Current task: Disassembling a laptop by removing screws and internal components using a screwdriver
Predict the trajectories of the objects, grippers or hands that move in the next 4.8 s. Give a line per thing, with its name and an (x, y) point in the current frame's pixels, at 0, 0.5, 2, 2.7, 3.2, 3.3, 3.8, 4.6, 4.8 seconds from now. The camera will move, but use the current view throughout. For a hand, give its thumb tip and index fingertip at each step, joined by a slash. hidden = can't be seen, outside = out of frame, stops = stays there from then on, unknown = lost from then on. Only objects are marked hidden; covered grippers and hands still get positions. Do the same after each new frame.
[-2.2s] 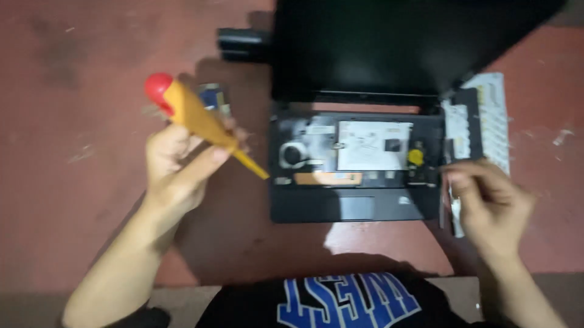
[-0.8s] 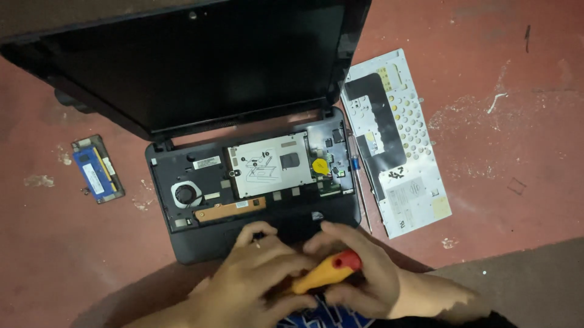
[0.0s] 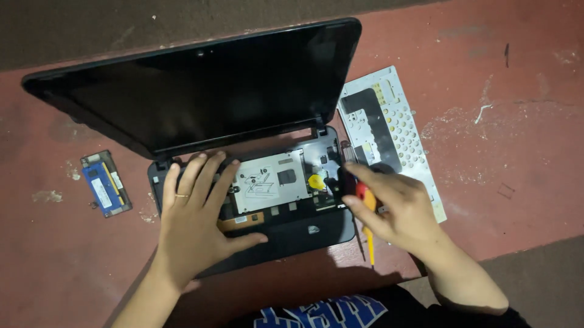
orange screwdriver with red cap: (368, 214) (351, 204) stops
thin screwdriver with clear and blue handle: (349, 157) (351, 165) (435, 128) (423, 134) (410, 158) (408, 169) (407, 207) (402, 270) (389, 270)
left hand: (269, 237)/(236, 165) (259, 237)/(231, 166) (288, 147)/(291, 148) (283, 146)/(289, 149) (262, 160)/(285, 155) (265, 157)/(284, 156) (276, 152)/(289, 150) (281, 147)/(283, 150) (268, 145)/(281, 138)
right hand: (346, 199)/(348, 166) (353, 190)/(352, 175) (430, 125)/(478, 118) (425, 135)/(455, 134) (422, 165)/(438, 180) (417, 177)/(431, 200) (413, 213)/(428, 241) (412, 278)/(427, 297) (390, 276)/(417, 299)

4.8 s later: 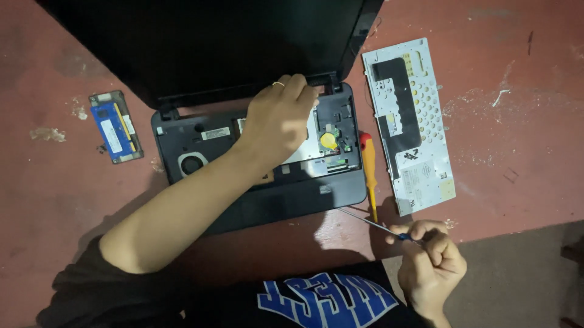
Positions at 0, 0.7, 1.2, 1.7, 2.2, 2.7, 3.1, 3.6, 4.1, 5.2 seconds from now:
thin screwdriver with clear and blue handle: (404, 237) (401, 236) (384, 223) (355, 239) (381, 228) (388, 230) (354, 228) (363, 227) (422, 227) (372, 173)
left hand: (293, 105)/(309, 99) (296, 106)/(312, 100) (305, 99)/(314, 97) (304, 99)/(316, 93) (293, 183)/(297, 165) (275, 192)/(293, 189) (284, 196)/(302, 197) (292, 192)/(299, 185) (287, 193)/(295, 186) (286, 206)/(295, 177)
right hand: (404, 244)/(431, 264) (414, 238)/(442, 260) (402, 222)/(421, 235) (373, 238)/(399, 251) (399, 227)/(428, 240) (404, 226)/(432, 241) (373, 222)/(402, 235) (387, 218)/(409, 216) (442, 180)/(482, 155) (378, 165)/(384, 152)

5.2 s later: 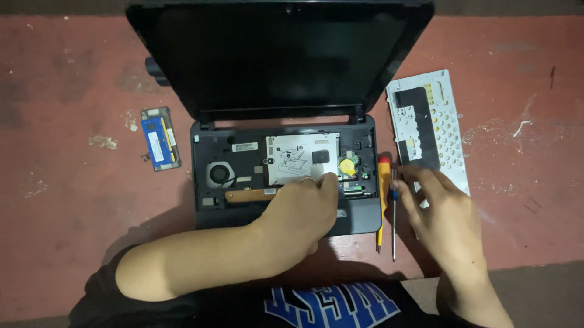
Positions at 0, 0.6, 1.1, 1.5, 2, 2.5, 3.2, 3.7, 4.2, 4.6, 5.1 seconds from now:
thin screwdriver with clear and blue handle: (394, 194) (373, 232) stops
black laptop palm rest cover: (283, 188) (283, 188) (290, 189) (288, 191) (291, 188) (292, 189) (295, 189) (295, 189) (304, 188) (305, 188) (315, 179)
left hand: (306, 220)/(316, 193) (318, 239)/(314, 199) (312, 222)/(315, 207) (313, 232)/(315, 212) (296, 272)/(298, 254) (293, 266)/(296, 248) (292, 264)/(293, 249) (289, 261)/(292, 249) (293, 262)/(295, 248) (302, 273)/(300, 264) (339, 253)/(343, 178)
right hand: (397, 186)/(403, 174) (334, 130)/(333, 121) (335, 128)/(332, 124) (331, 246)/(322, 187) (323, 240)/(328, 174) (328, 243)/(328, 176) (330, 244)/(330, 176) (332, 248)/(333, 176) (335, 248)/(337, 172) (344, 243)/(339, 178) (354, 227)/(378, 201)

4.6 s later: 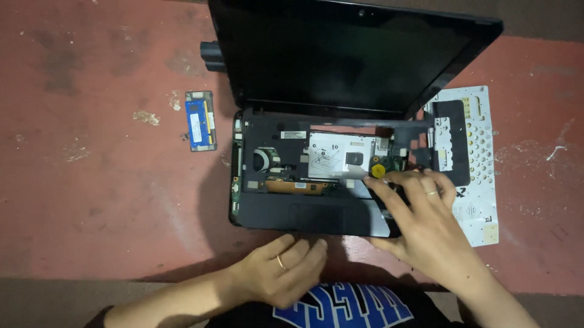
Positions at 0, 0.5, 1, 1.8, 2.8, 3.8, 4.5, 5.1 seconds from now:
orange screwdriver with red cap: (416, 173) (416, 173) (416, 173) (416, 173) (416, 173) (410, 205) (455, 199) (456, 219)
black laptop palm rest cover: (333, 185) (350, 173) (282, 170) (317, 188) (316, 185) (314, 183) (314, 174) (314, 174)
left hand: (326, 266)/(324, 258) (364, 251)/(379, 177) (374, 268)/(367, 169) (224, 208)/(221, 185) (230, 186)/(228, 168) (225, 186)/(224, 167) (232, 184)/(197, 164) (344, 234)/(346, 188)
right hand: (365, 244)/(370, 179) (383, 227)/(414, 203) (428, 184)/(395, 153) (412, 204)/(421, 142) (439, 179)/(449, 159) (409, 204)/(411, 166) (467, 210)/(488, 191) (431, 211)/(548, 243)

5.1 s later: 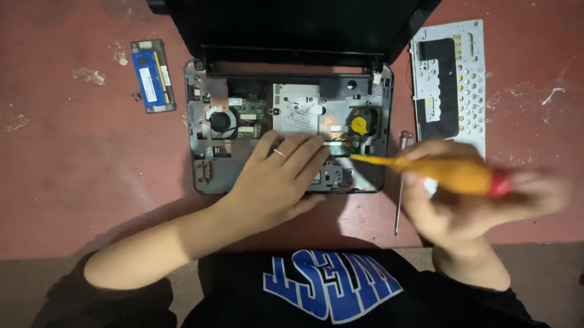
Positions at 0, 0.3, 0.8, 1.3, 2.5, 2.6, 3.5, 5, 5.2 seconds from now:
orange screwdriver with red cap: (438, 172) (410, 183) (380, 177) (377, 177) (386, 173) (387, 174) (367, 195) (364, 182) (368, 186)
left hand: (324, 198)/(324, 149) (320, 196)/(321, 153) (321, 192)/(321, 155) (318, 193)/(322, 155) (320, 192)/(323, 153) (319, 191)/(322, 154) (319, 192)/(320, 153) (351, 195)/(379, 155) (362, 198)/(389, 162)
right hand: (413, 167)/(540, 190) (387, 183)/(454, 197) (362, 183)/(408, 174) (359, 180)/(403, 170) (370, 169)/(428, 170) (370, 170)/(427, 171) (353, 200)/(394, 202) (378, 191)/(395, 179) (380, 209)/(393, 179)

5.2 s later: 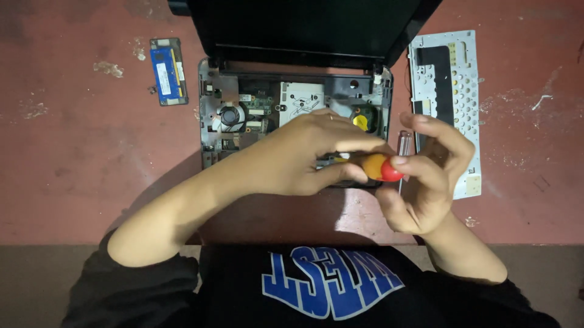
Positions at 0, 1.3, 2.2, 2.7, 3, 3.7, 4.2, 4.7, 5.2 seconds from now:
orange screwdriver with red cap: (372, 166) (382, 155) (376, 163) (377, 164) (391, 158) (395, 163) (420, 161) (355, 174) (329, 167)
left hand: (366, 178)/(391, 147) (360, 158)/(356, 153) (366, 177)/(364, 156) (367, 181)/(360, 151) (322, 157)/(351, 151) (313, 139)/(329, 149) (325, 154)/(312, 154) (245, 167)/(252, 167) (247, 162)/(250, 161)
right hand: (383, 191)/(395, 162) (398, 168)/(414, 139) (373, 183)/(400, 151) (373, 177)/(402, 153) (400, 169)/(417, 147) (394, 168)/(419, 153) (425, 164)/(471, 154) (352, 187)/(381, 178) (332, 178)/(346, 167)

